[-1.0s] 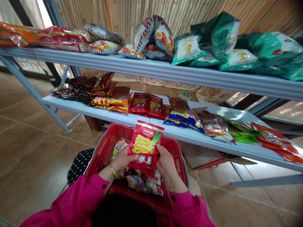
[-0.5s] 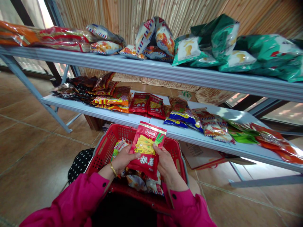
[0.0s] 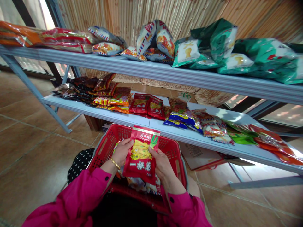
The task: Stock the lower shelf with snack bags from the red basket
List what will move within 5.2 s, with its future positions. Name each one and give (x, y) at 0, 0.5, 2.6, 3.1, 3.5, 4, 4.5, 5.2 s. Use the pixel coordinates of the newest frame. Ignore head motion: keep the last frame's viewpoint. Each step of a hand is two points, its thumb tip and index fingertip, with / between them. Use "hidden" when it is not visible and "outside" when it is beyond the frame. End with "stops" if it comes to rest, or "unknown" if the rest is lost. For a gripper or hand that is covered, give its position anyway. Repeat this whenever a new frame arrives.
red snack bag with yellow sticks picture: (142, 155) (142, 155) (141, 158) (147, 152) (145, 147) (142, 139) (145, 136) (142, 133)
left hand: (136, 142)/(136, 140) (135, 141)/(136, 141) (132, 140)/(134, 141) (141, 160)/(141, 152) (140, 156)/(140, 148) (139, 149)/(137, 142) (138, 149)/(136, 145) (136, 146)/(132, 142)
right hand: (148, 148)/(148, 145) (152, 144)/(150, 145) (153, 145)/(154, 146) (160, 142)/(160, 143) (153, 143)/(153, 142) (146, 151)/(147, 146) (148, 148)/(150, 143) (147, 150)/(150, 143)

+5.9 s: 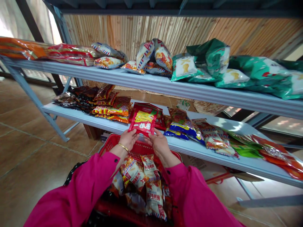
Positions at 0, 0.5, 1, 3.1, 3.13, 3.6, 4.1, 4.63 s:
red snack bag with yellow sticks picture: (143, 122) (141, 113) (139, 112) stops
white snack packs with striped edges: (134, 173) (134, 173) (134, 173) (134, 173) (134, 173) (129, 169) (127, 165) (133, 165)
left hand: (137, 130)/(133, 130) (135, 118)/(135, 118) (135, 119)/(135, 118) (131, 144)/(131, 147) (130, 145)/(131, 148) (127, 156)/(129, 158) (123, 154)/(123, 155) (124, 154)/(125, 160)
right hand: (147, 133)/(151, 128) (144, 119)/(148, 116) (145, 117)/(147, 116) (141, 160)/(142, 160) (141, 162)/(141, 161) (135, 176)/(134, 164) (135, 178)/(136, 164) (138, 164)/(139, 157)

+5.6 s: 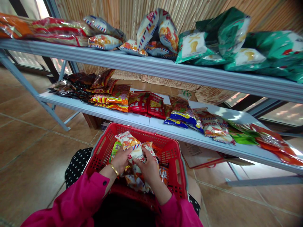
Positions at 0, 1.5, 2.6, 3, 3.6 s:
white snack packs with striped edges: (133, 148) (149, 149) (143, 154) (145, 156) (141, 157)
left hand: (134, 147)/(132, 144) (144, 161)/(145, 156) (144, 140)/(144, 137) (146, 142)/(144, 139) (142, 134)/(141, 132)
right hand: (136, 159)/(141, 148) (156, 145)/(156, 143) (148, 148)/(148, 142) (150, 147)/(148, 143) (147, 149)/(145, 144)

